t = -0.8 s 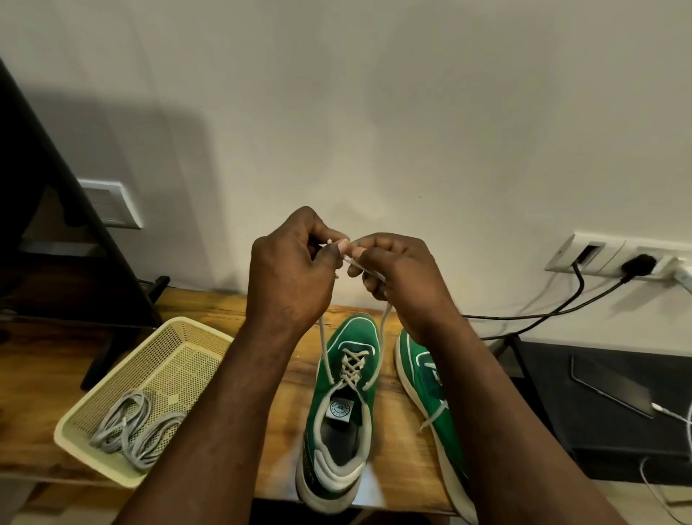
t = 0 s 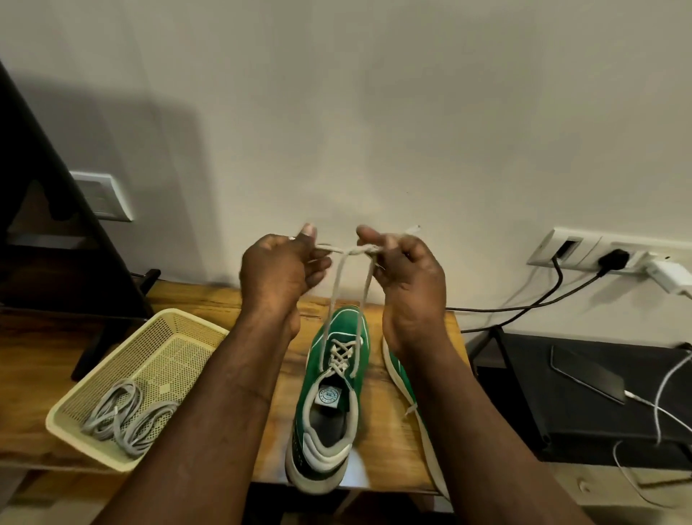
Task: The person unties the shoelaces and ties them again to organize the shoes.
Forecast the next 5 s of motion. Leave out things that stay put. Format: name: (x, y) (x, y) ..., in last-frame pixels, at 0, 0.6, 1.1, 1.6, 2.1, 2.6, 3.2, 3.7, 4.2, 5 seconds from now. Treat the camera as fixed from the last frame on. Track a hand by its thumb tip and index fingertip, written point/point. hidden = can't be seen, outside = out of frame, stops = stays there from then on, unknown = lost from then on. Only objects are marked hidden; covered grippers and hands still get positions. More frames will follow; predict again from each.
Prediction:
white shoelace: (353, 253) (339, 374) (336, 387) (336, 364) (336, 369) (337, 369) (338, 371) (342, 372) (341, 371) (335, 365)
left hand: (306, 227)/(305, 242) (302, 362)/(303, 338) (297, 421)/(305, 396) (288, 367)/(291, 371) (305, 386)/(313, 364) (317, 374)/(318, 376) (303, 378)/(300, 377) (330, 359)/(336, 366) (329, 345)/(337, 357) (331, 338)/(334, 341)
right hand: (384, 243)/(379, 247) (400, 332)/(393, 341) (365, 415)/(360, 380) (372, 376)/(363, 363) (356, 389)/(354, 368) (347, 384)/(360, 386) (373, 374)/(374, 377) (371, 369)/(361, 376) (374, 379)/(372, 389) (359, 334)/(348, 342)

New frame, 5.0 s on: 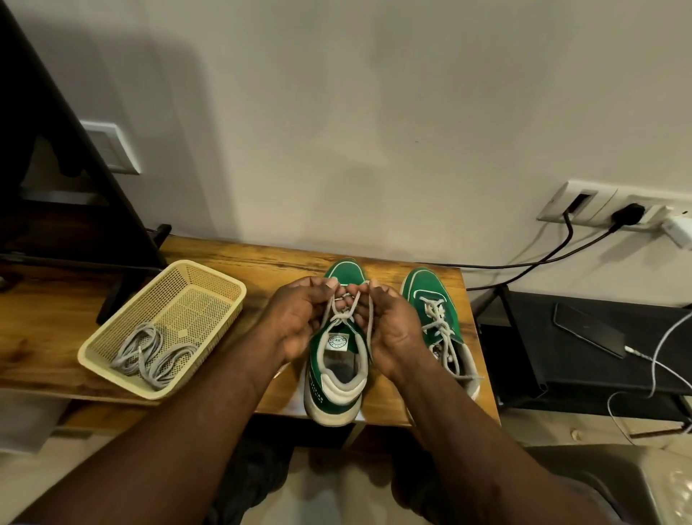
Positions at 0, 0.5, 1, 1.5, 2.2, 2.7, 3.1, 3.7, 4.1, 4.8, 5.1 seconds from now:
left hand: (339, 286)/(342, 288) (336, 286)/(341, 282) (350, 286)/(350, 286) (355, 285)/(349, 288) (353, 278)/(334, 292) (346, 292)/(341, 293) (332, 296)/(341, 295) (340, 289)/(327, 295) (338, 288)/(325, 297) (340, 310)/(335, 312) (332, 313)/(328, 316)
right hand: (366, 283)/(355, 290) (375, 289)/(364, 292) (355, 292)/(357, 293) (353, 292)/(351, 291) (345, 302)/(343, 283) (363, 301)/(357, 300) (349, 306)/(343, 296) (360, 350)/(360, 348) (357, 368)/(360, 369) (335, 348)/(361, 336) (343, 344)/(342, 341)

